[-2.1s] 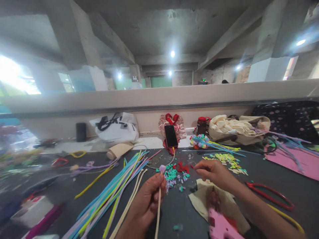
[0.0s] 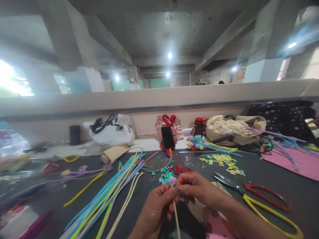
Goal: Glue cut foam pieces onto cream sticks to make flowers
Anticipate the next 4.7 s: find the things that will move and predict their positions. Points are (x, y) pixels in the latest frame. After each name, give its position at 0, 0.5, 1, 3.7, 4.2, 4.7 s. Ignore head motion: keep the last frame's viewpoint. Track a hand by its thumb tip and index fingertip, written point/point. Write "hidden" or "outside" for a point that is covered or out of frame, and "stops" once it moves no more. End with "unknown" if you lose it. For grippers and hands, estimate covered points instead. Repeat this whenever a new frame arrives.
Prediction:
cream stick with lilac flower head: (175, 209) (176, 209) (175, 214) (172, 207) (171, 207) (165, 214)
left hand: (177, 189)/(176, 200) (177, 190)/(176, 201) (177, 189)/(174, 200) (174, 192)/(172, 201) (173, 190)/(170, 198) (166, 184)/(162, 189)
right hand: (178, 190)/(180, 195) (179, 189)/(181, 192) (190, 197)/(183, 201) unknown

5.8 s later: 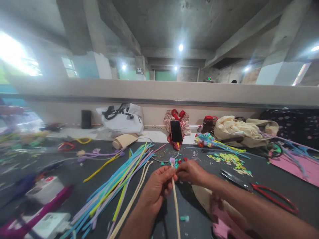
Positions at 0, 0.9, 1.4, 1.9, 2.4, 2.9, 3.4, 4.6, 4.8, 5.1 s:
cream stick with lilac flower head: (176, 198) (185, 191) (185, 191) (188, 192) (188, 193) (183, 192) (184, 199) (183, 196) (182, 192) (185, 191)
left hand: (177, 169)/(174, 176) (185, 175)/(183, 181) (188, 177)/(186, 185) (192, 180)/(187, 188) (191, 180)/(190, 188) (188, 177)/(185, 189) (194, 184)/(187, 197) (191, 182)/(186, 194) (188, 177)/(183, 185) (189, 177)/(182, 184)
right hand: (180, 175)/(177, 179) (190, 175)/(188, 180) (194, 175)/(189, 175) (191, 178)/(192, 182) (191, 177)/(191, 184) (193, 176)/(193, 179) (197, 176)/(197, 179) (197, 176)/(192, 177) (197, 171)/(194, 170) (193, 177)/(193, 179)

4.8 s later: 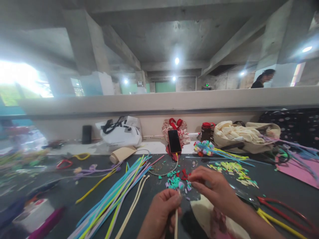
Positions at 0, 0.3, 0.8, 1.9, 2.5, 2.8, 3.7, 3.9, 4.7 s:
right hand: (192, 186)/(188, 185) (188, 193)/(188, 196) (187, 197)/(186, 198) (187, 193)/(188, 199) (189, 190)/(189, 199) (189, 188)/(189, 192) (188, 191)/(187, 192) (186, 192)/(186, 192) (187, 196)/(184, 198)

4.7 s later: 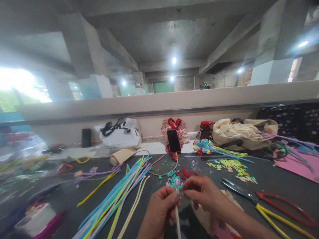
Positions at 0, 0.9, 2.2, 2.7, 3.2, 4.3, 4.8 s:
cream stick with lilac flower head: (177, 211) (168, 214) (165, 213) (179, 214) (180, 214) (182, 215) (177, 212)
left hand: (180, 191)/(177, 201) (169, 182)/(165, 188) (167, 182)/(168, 190) (179, 189)/(180, 199) (181, 190)/(182, 203) (183, 194)/(184, 207) (181, 193)/(180, 203)
right hand: (186, 195)/(184, 196) (199, 209)/(194, 211) (188, 187)/(185, 189) (188, 194)/(184, 195) (186, 194)/(183, 194) (185, 197)/(187, 200) (185, 192)/(184, 195)

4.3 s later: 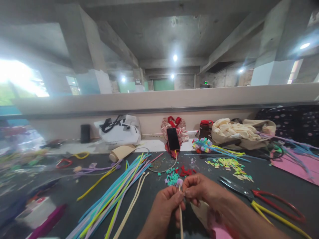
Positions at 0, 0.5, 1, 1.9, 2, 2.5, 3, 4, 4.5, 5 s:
cream stick with lilac flower head: (180, 210) (176, 207) (176, 213) (177, 217) (177, 217) (176, 215) (174, 204) (164, 208) (165, 212) (165, 211)
left hand: (182, 190)/(183, 203) (180, 189)/(178, 199) (185, 193)/(180, 204) (184, 199)/(182, 208) (184, 200)/(182, 208) (185, 197)/(181, 206) (177, 188)/(176, 196) (169, 180)/(167, 191) (171, 182)/(168, 194) (171, 183)/(168, 193)
right hand: (184, 193)/(185, 196) (184, 188)/(183, 191) (189, 180)/(190, 184) (187, 189)/(185, 194) (186, 189)/(185, 194) (187, 187)/(185, 190) (188, 179)/(184, 180) (200, 166)/(199, 169) (191, 179)/(188, 182) (185, 177)/(182, 179)

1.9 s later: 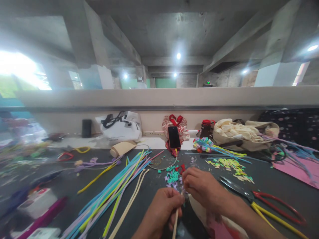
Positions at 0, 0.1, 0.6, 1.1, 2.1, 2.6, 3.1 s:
cream stick with lilac flower head: (177, 214) (177, 214) (176, 212) (175, 201) (164, 204) (165, 209) (165, 208)
left hand: (184, 197)/(182, 206) (185, 198)/(182, 205) (185, 195)/(181, 204) (178, 186)/(176, 194) (170, 178)/(168, 188) (172, 179)/(169, 191) (172, 180)/(168, 190)
right hand: (187, 187)/(186, 192) (187, 187)/(186, 192) (187, 185)/(186, 188) (189, 177)/(185, 178) (201, 164)/(200, 168) (192, 178)/(188, 180) (186, 176)/(182, 177)

